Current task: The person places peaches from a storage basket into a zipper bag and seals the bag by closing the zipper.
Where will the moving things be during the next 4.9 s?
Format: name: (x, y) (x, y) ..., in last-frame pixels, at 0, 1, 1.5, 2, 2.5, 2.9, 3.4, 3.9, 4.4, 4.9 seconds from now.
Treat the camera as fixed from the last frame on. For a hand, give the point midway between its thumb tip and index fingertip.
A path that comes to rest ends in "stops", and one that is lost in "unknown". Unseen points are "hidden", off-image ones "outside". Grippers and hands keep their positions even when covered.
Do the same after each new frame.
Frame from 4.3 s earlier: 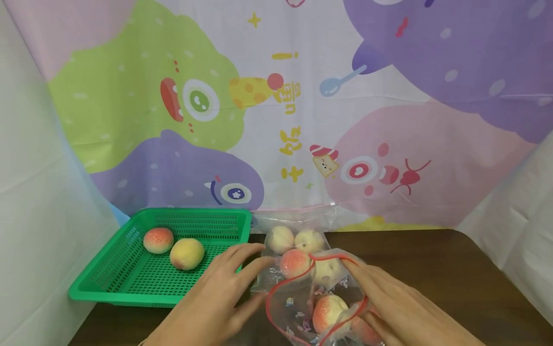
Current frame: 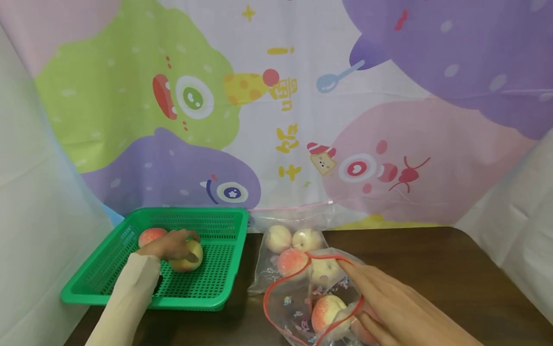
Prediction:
yellow peach: (187, 256) (201, 242) (212, 242) (218, 249) (224, 260) (233, 269) (253, 283) (270, 291) (303, 301) (303, 297)
clear cartoon-printed bag with red zipper: (320, 301) (319, 301) (319, 301) (320, 302) (320, 303) (321, 303) (321, 303) (326, 303) (334, 304) (337, 304)
left hand: (201, 247) (214, 237) (223, 239) (230, 245) (235, 256) (244, 267) (266, 280) (284, 288) (311, 300) (309, 293)

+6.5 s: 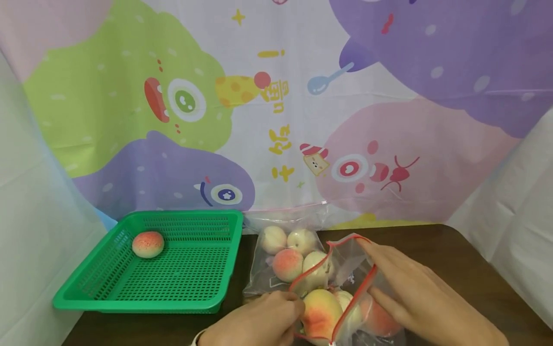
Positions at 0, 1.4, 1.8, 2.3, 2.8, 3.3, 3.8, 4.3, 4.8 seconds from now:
yellow peach: (320, 315) (310, 303) stops
left hand: (287, 320) (294, 273) (292, 290) (291, 285) (275, 259) (258, 253) (236, 252) (219, 246) (204, 239)
right hand: (357, 260) (372, 279) (375, 279) (378, 279) (374, 280) (370, 286) stops

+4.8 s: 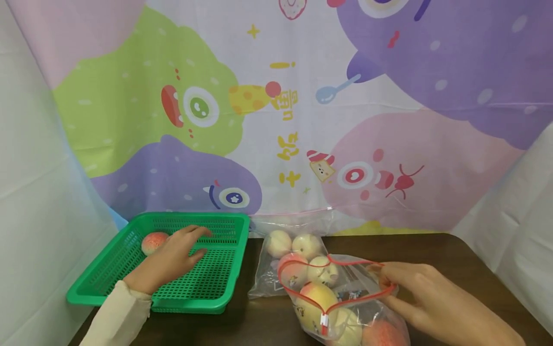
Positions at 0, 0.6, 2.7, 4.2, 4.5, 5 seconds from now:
red and cream peach: (155, 243) hidden hidden (179, 244) (186, 240) (197, 245)
left hand: (212, 240) (200, 234) unknown

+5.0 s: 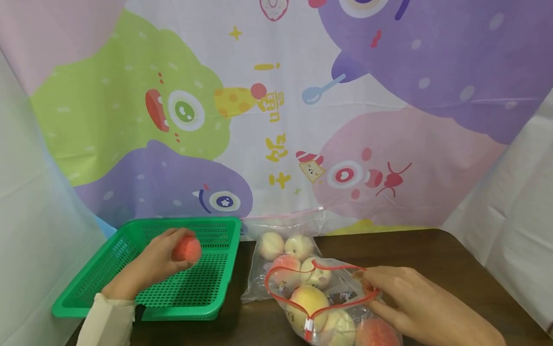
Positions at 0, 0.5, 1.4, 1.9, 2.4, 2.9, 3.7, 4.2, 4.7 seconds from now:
red and cream peach: (186, 251) (196, 253) (235, 275) (270, 280) (297, 287) (324, 296) (359, 299) stops
left hand: (197, 246) (206, 249) (246, 270) (271, 272) (300, 279) (317, 288) (275, 283) (290, 281) (291, 264)
right hand: (353, 292) (355, 294) (352, 295) (356, 295) (356, 296) (354, 299) (361, 283) (384, 264) (377, 285)

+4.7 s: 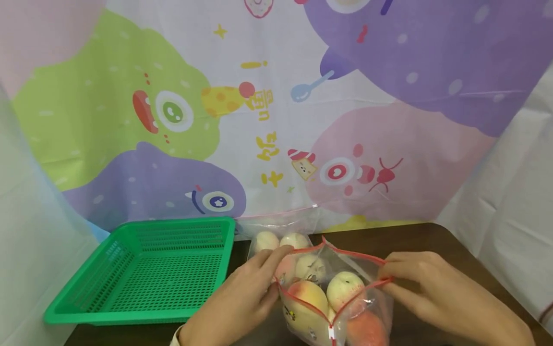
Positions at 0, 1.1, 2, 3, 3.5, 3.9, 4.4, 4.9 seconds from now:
clear cartoon-printed bag with red zipper: (335, 298) (335, 307) (356, 316) (310, 307) (330, 309) (350, 319) (350, 321) (344, 319)
left hand: (283, 263) (273, 284) (294, 292) (252, 271) (302, 285) (346, 287) (343, 286) (331, 287)
right hand: (369, 282) (350, 316) (399, 287) (375, 269) (367, 285) (360, 294) (354, 296) (356, 291)

